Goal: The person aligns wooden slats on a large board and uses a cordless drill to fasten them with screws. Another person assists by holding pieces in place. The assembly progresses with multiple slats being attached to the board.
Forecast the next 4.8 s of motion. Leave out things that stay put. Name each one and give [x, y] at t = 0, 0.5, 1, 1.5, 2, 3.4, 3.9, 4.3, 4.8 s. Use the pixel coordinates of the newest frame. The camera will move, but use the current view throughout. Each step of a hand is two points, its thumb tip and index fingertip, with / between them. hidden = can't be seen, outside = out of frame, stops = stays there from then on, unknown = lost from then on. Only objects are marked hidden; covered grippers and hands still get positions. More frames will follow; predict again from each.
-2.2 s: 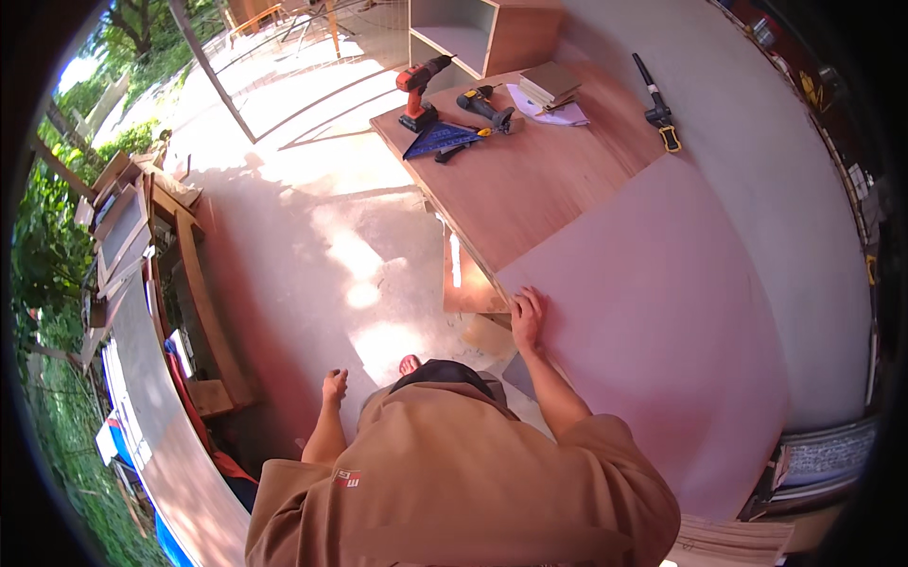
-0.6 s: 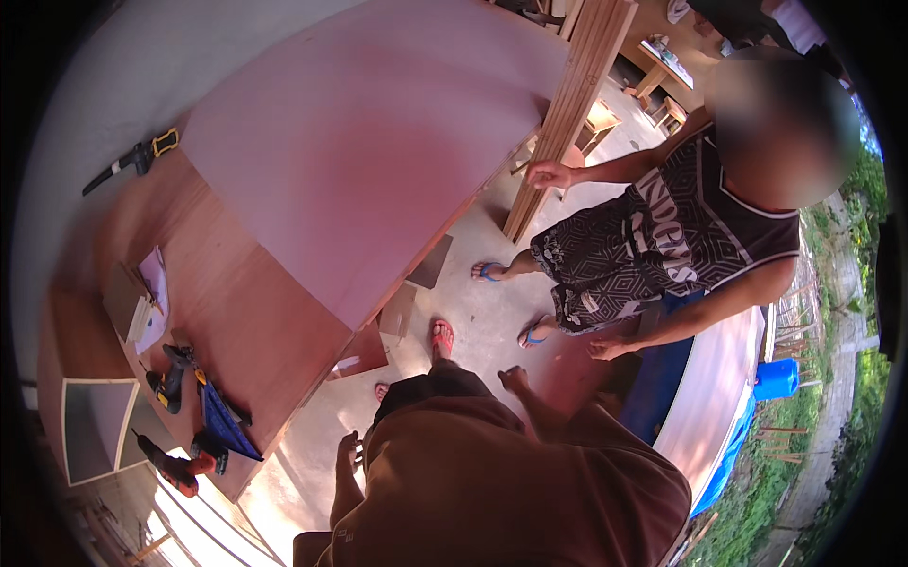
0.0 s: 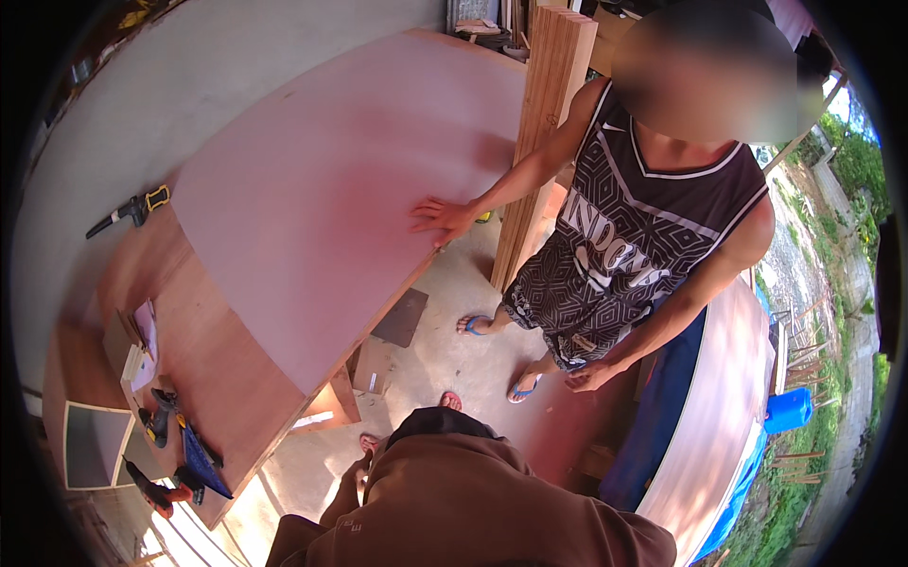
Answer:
bundle of long plywood slats: [548, 142] [548, 142] [548, 142] [548, 142] [548, 142] [553, 93] [572, 131] [625, 170] [604, 164]
left hand: [371, 445]/[370, 453] [412, 384]/[412, 401] [443, 220]/[441, 228] [495, 109]/[491, 101] [539, 42]/[533, 20] [581, 44]/[572, 28] [525, 69]/[511, 49] [478, 391]/[472, 401] [456, 271]/[452, 275]
right hand: [508, 440]/[505, 445] [537, 376]/[529, 388] [530, 375]/[526, 381] [572, 303]/[569, 306] [564, 116]/[561, 114] [569, 106]/[552, 107] [594, 122]/[579, 123] [629, 151]/[616, 144] [621, 144]/[604, 140]

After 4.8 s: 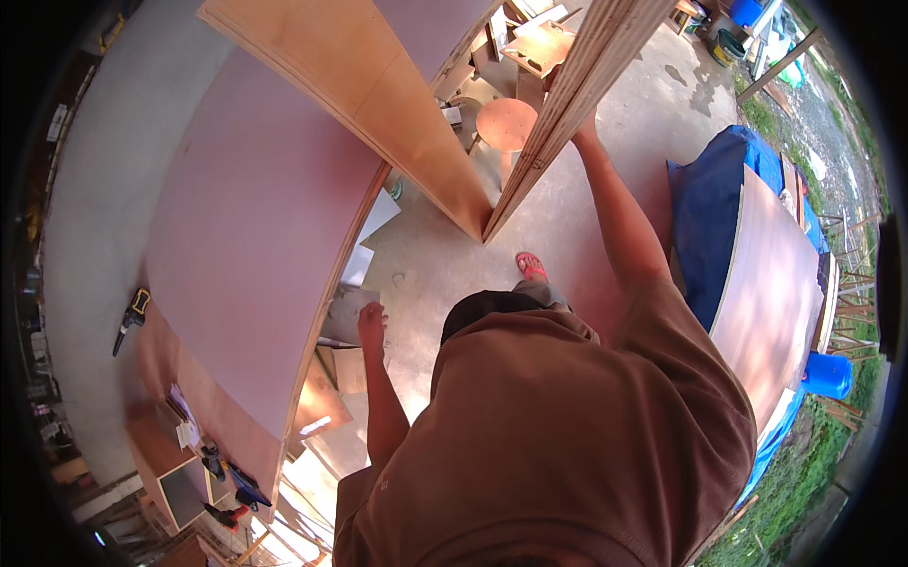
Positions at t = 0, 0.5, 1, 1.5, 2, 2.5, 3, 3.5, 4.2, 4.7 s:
bundle of long plywood slats: [565, 106] [436, 83] [443, 77] [472, 41] [468, 42] [441, 66] [451, 51] [462, 43] [386, 146] [343, 250]
left hand: [378, 305]/[378, 303] [440, 104]/[377, 80] [460, 74]/[407, 66] [486, 50]/[424, 55] [483, 48]/[427, 55] [418, 97]/[384, 85] [473, 70]/[425, 78] [481, 74]/[432, 82] [403, 233]/[334, 239] [253, 375]/[129, 370]
right hand: [585, 73]/[556, 65] [530, 55]/[498, 60] [513, 66]/[486, 68] [526, 63]/[493, 61] [521, 65]/[491, 63] [509, 65]/[484, 70] [513, 57]/[480, 59] [508, 65]/[492, 73] [459, 132]/[449, 137] [406, 230]/[407, 216]

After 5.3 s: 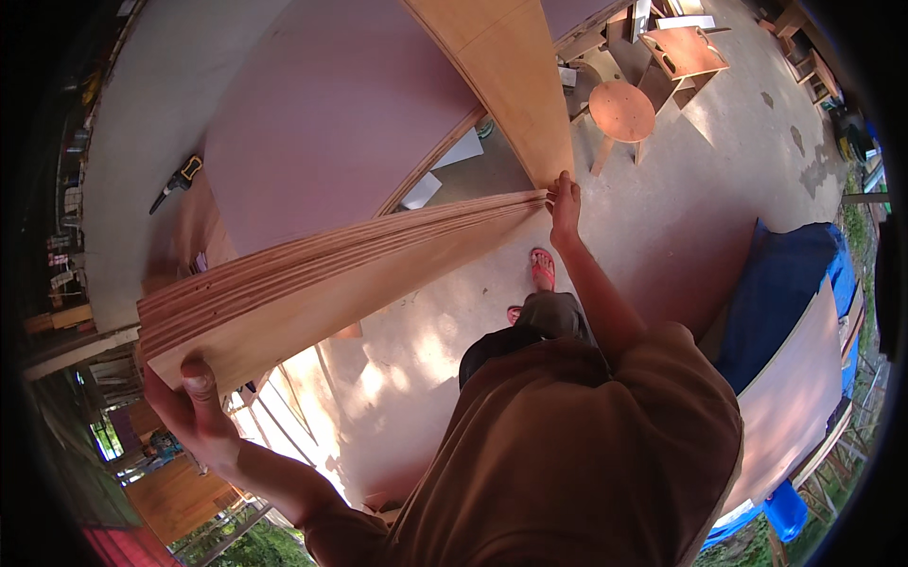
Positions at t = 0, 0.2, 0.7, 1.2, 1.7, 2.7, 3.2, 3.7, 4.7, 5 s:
bundle of long plywood slats: [362, 276] [374, 261] [375, 279] [345, 298] [365, 281] [237, 213] [309, 158] [335, 121] [324, 132] [340, 137]
left hand: [182, 369]/[149, 315] [166, 381]/[126, 339] [165, 388]/[137, 348] [157, 366]/[154, 348] [213, 351]/[214, 341] [292, 417]/[295, 397] [284, 415]/[293, 404] [261, 346]/[269, 337] [262, 320]/[267, 302] [281, 310]/[284, 294]
right hand: [564, 172]/[556, 178] [542, 229]/[529, 247] [521, 233]/[493, 218] [499, 263]/[474, 252] [496, 265]/[492, 258] [224, 175]/[221, 170] [347, 97]/[340, 109] [394, 48]/[391, 53] [386, 58]/[402, 64] [376, 113]/[389, 116]

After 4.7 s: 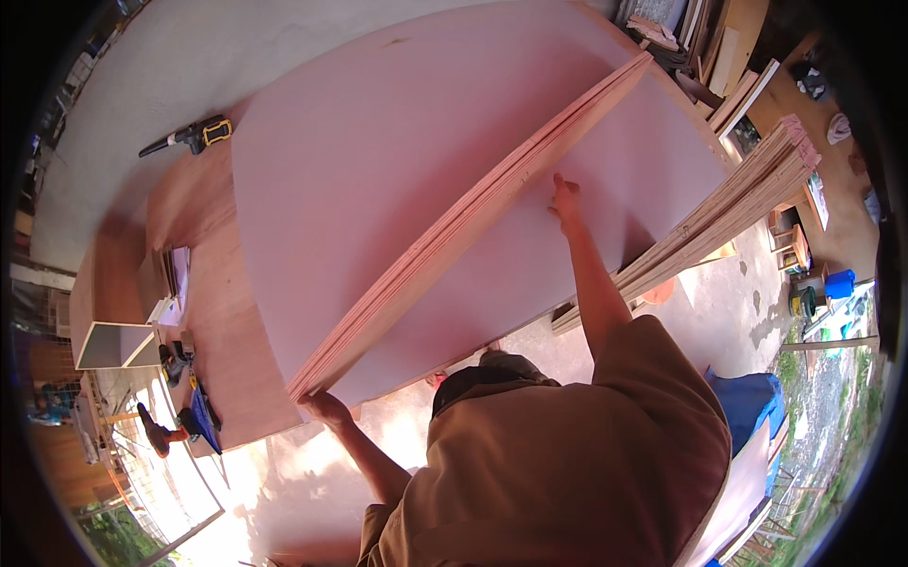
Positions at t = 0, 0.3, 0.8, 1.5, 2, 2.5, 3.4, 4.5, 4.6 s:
bundle of long plywood slats: [475, 220] [471, 227] [449, 246] [435, 266] [422, 263] [426, 267] [431, 284] [463, 240] [463, 239]
left hand: [297, 402]/[298, 376] [316, 391]/[314, 367] [304, 372]/[310, 361] [304, 370]/[315, 360] [284, 339]/[293, 338] [285, 345]/[298, 341] [306, 377]/[319, 370] [309, 381]/[312, 367] [307, 380]/[312, 366]
right hand: [553, 174]/[552, 183] [538, 233]/[537, 237] [518, 265]/[520, 266] [437, 244]/[461, 254] [439, 251]/[453, 259] [456, 264]/[465, 271] [473, 274]/[472, 267] [429, 254]/[452, 266] [430, 256]/[453, 266]

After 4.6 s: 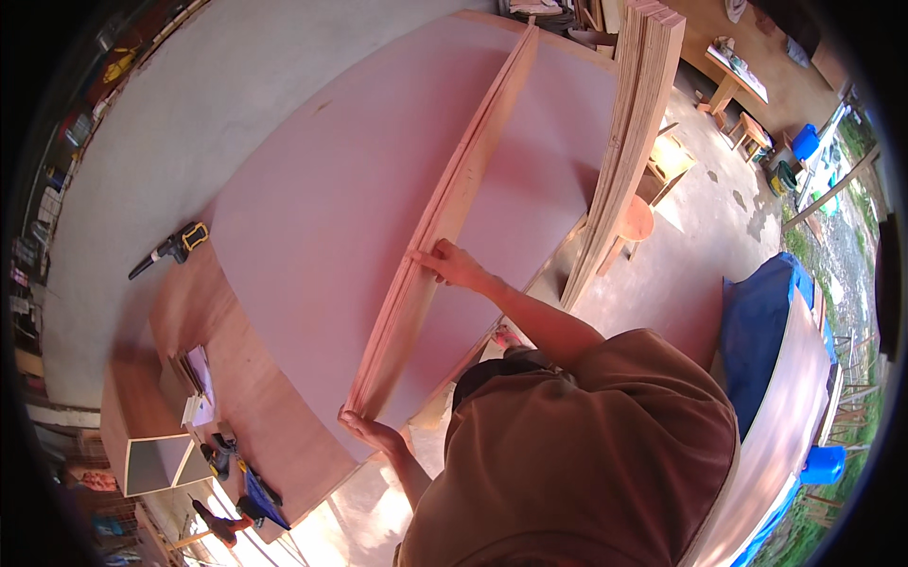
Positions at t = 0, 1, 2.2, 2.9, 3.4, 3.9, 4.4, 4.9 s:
bundle of long plywood slats: [437, 234] [437, 227] [426, 296] [420, 297] [427, 291] [418, 299] [413, 302] [423, 306]
left hand: [346, 411]/[348, 401] [335, 424]/[347, 414] [304, 422]/[315, 422] [308, 412]/[315, 419] [307, 407]/[319, 421] [314, 420]/[312, 421] [313, 427]/[309, 431] [318, 452]/[317, 451]
right hand: [415, 256]/[439, 262] [479, 167]/[460, 159] [501, 225]/[481, 195] [503, 220]/[481, 193] [500, 229]/[479, 189] [484, 213]/[480, 194] [469, 206]/[473, 194] [492, 221]/[497, 213]

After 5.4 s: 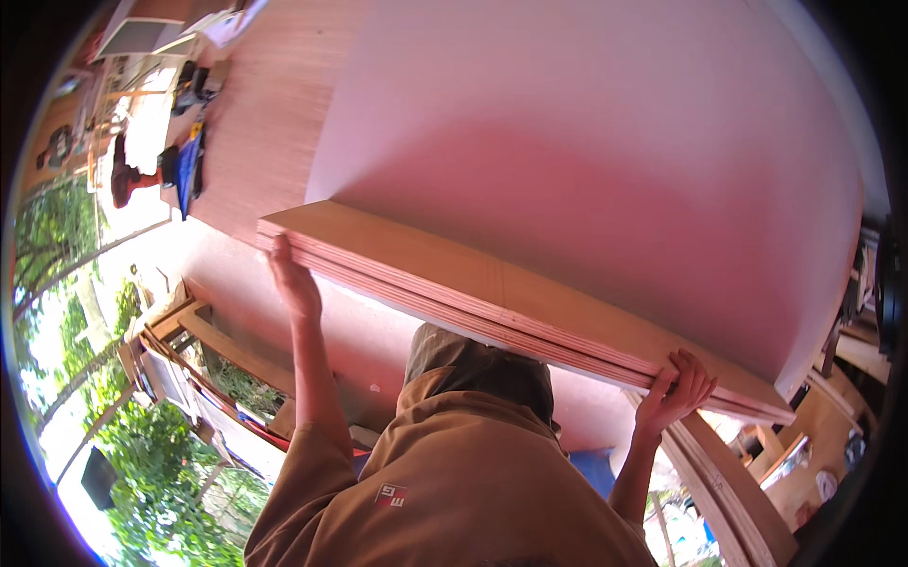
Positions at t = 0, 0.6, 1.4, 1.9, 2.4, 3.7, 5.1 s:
bundle of long plywood slats: [518, 309] [519, 289] [550, 305] [550, 305] [550, 305] [550, 305] [522, 309]
small square plywood panel: outside outside outside outside outside [360, 94] [549, 205]
left hand: [276, 240]/[275, 219] [308, 210]/[305, 198] [377, 361]/[377, 369] [217, 244]/[228, 236] [206, 25]/[214, 22] [304, 108]/[317, 89] [567, 220]/[552, 178]
right hand: [668, 365]/[674, 355] [678, 353]/[687, 342] [457, 352]/[466, 353] [485, 308]/[495, 310] [495, 304]/[502, 321] [569, 375]/[575, 372] [548, 324]/[566, 318]

